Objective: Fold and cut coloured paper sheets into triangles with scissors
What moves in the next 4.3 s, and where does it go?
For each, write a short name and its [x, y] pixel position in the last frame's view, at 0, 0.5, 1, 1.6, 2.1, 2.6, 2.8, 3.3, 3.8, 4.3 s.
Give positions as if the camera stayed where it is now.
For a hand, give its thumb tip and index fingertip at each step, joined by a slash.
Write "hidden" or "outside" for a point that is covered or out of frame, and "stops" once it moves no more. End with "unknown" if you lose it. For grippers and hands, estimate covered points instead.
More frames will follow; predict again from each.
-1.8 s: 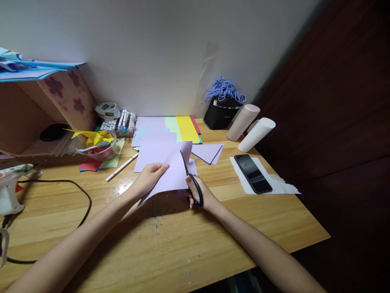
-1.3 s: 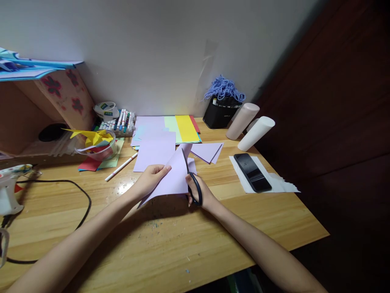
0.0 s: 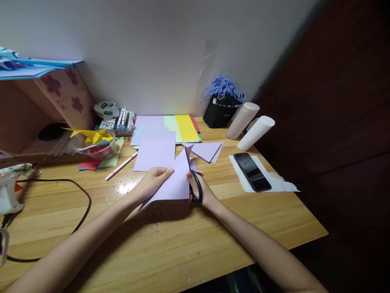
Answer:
black-handled scissors: [194, 179] [204, 167] [227, 155] [209, 155] [219, 162] stops
lilac paper sheet folded into a triangle: [173, 181] [181, 167] [212, 144] stops
lilac paper sheet: [155, 151] [155, 151] [156, 151] [156, 146] [194, 183] [188, 188] [187, 188] [186, 188] [190, 189] [173, 191]
left hand: [175, 171]/[172, 183] [164, 161]/[167, 168] [148, 160]/[138, 150] [135, 142]/[138, 141] [176, 187]/[177, 179] [174, 188]/[175, 177] [174, 188]/[173, 171] [174, 188]/[179, 173] [175, 184]/[177, 180] [172, 174]/[167, 182]
right hand: [187, 173]/[182, 183] [193, 168]/[197, 170] [219, 153]/[222, 159] [208, 157]/[205, 158] [203, 165]/[200, 159] [192, 184]/[180, 176] [193, 187]/[179, 180] [193, 189]/[179, 182] [190, 179]/[192, 173] [184, 175]/[182, 175]

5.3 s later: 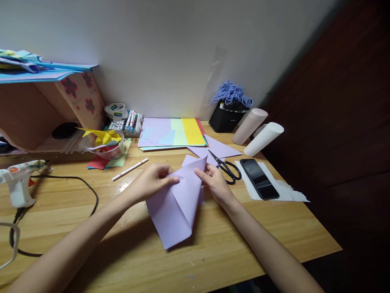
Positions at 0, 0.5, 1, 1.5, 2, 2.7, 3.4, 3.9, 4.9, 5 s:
lilac paper sheet: [178, 201] [174, 197] [176, 193] [176, 192] [180, 189] [175, 196] [169, 195] [179, 202] [176, 193] [175, 188]
left hand: [180, 179]/[172, 184] [175, 177]/[172, 184] [173, 174]/[172, 180] [175, 174]/[171, 179] [192, 167]/[186, 170] [190, 167]/[186, 171] [188, 168]/[185, 171] [191, 168]/[185, 173] [180, 153]/[172, 159] [175, 148]/[167, 155]
right hand: [197, 169]/[194, 166] [203, 162]/[203, 166] [207, 161]/[206, 161] [209, 162]/[206, 162] [204, 166]/[204, 163] [214, 161]/[212, 166] [213, 161]/[209, 168] [205, 167]/[200, 171] [187, 181]/[184, 185] [187, 181]/[186, 187]

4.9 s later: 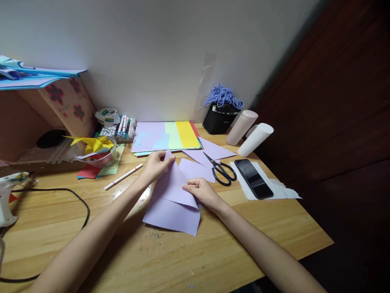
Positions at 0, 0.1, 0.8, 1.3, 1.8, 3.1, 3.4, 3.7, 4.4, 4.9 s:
black-handled scissors: [220, 169] [220, 169] [220, 169] [220, 169] [220, 169] [218, 162] [204, 181] [199, 186] stops
lilac paper sheet: [172, 199] [171, 194] [167, 188] [166, 186] [173, 180] [173, 144] [166, 135] [179, 142] [180, 147] [179, 147]
left hand: [175, 157]/[167, 164] [170, 153]/[162, 160] [158, 150]/[153, 154] [152, 146]/[151, 147] [147, 143]/[149, 145] [158, 145]/[152, 155] [150, 140]/[145, 151] [161, 145]/[155, 156] [164, 149]/[159, 158] [164, 148]/[157, 158]
right hand: [183, 186]/[180, 191] [183, 186]/[182, 192] [186, 189]/[184, 193] [186, 187]/[187, 189] [195, 175]/[195, 176] [212, 167]/[216, 168] [219, 178]/[193, 185] [208, 186]/[191, 192] [207, 184]/[187, 193] [204, 185]/[190, 191]

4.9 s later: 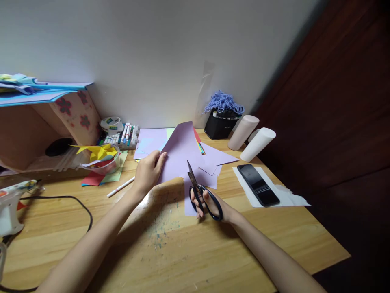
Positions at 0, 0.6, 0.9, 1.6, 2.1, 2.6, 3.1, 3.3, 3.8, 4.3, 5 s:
lilac paper sheet: [180, 154] [179, 153] [182, 162] [183, 167] [182, 170] [182, 173] [176, 185] [177, 186] [177, 187] [178, 192] [178, 197]
left hand: [165, 155]/[159, 165] [164, 154]/[158, 165] [170, 159]/[162, 169] [174, 162]/[169, 173] [177, 164]/[174, 174] [179, 166]/[178, 174] [175, 164]/[176, 174] [177, 166]/[177, 175] [178, 166]/[176, 177] [181, 167]/[180, 179] [183, 170]/[182, 182]
right hand: [206, 193]/[192, 198] [196, 193]/[193, 198] [202, 188]/[191, 198] [198, 187]/[189, 197] [198, 186]/[191, 197] [194, 187]/[192, 196] [197, 193]/[190, 207] [196, 192]/[191, 208] [192, 193]/[189, 202] [191, 192]/[187, 203] [191, 190]/[184, 195]

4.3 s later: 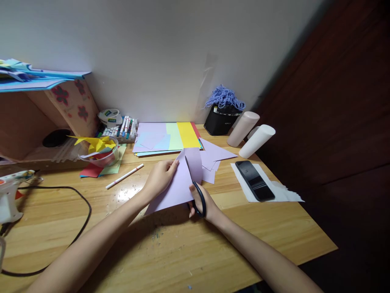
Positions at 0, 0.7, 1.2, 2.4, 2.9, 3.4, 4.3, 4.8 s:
black-handled scissors: [196, 190] [196, 189] [193, 192] [193, 191] [216, 167] [225, 163] [220, 168] [221, 174]
lilac paper sheet: [175, 186] [176, 190] [173, 202] [173, 203] [191, 173] [210, 151] [213, 152] [213, 152]
lilac paper offcut strips: [187, 193] [187, 193] [187, 193] [187, 193] [187, 193] [194, 186] [197, 203] [194, 203]
left hand: [179, 161]/[178, 173] [182, 164]/[180, 176] [180, 163]/[178, 176] [182, 165]/[178, 179] [175, 161]/[177, 163] [187, 180]/[183, 164] [188, 172]/[185, 173] [193, 173]/[187, 162]
right hand: [188, 185]/[185, 196] [189, 184]/[182, 189] [189, 186]/[178, 197] [186, 186]/[181, 194] [202, 170]/[208, 173] [218, 164]/[222, 168] [217, 168]/[216, 166] [215, 171]/[213, 171]

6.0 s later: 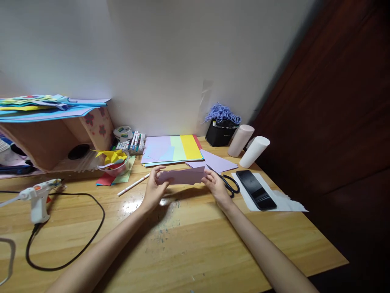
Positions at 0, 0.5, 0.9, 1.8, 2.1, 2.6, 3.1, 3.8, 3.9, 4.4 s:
lilac paper sheet folded into a triangle: [220, 163] [220, 163] [220, 163] [220, 163] [220, 163] [220, 163] [220, 163] [220, 163] [220, 163] [205, 165]
lilac paper sheet: [215, 161] [215, 161] [215, 161] [215, 161] [215, 161] [212, 158] [214, 148] [177, 178] [169, 177] [177, 182]
folded lilac paper triangle: [197, 164] [197, 164] [197, 164] [197, 164] [197, 164] [202, 168] [197, 156] [159, 182] [155, 179] [169, 187]
lilac paper offcut strips: [181, 176] [176, 191] [150, 170] [122, 172] [120, 174] [113, 179] stops
left hand: [171, 180]/[166, 168] [169, 191]/[169, 185] [115, 183]/[113, 174] [116, 166]/[115, 167] [121, 171]/[120, 168] [193, 165]/[188, 162] [196, 157]/[194, 157] [154, 174]/[153, 177] [152, 171]/[154, 177] [166, 178]/[163, 174]
right hand: [202, 178]/[201, 171] [185, 196]/[182, 182] [156, 177]/[153, 172] [117, 177]/[114, 175] [174, 170]/[171, 167] [219, 165]/[219, 158] [222, 150]/[223, 150] [184, 178]/[187, 179] [176, 178]/[180, 180] [211, 165]/[208, 159]

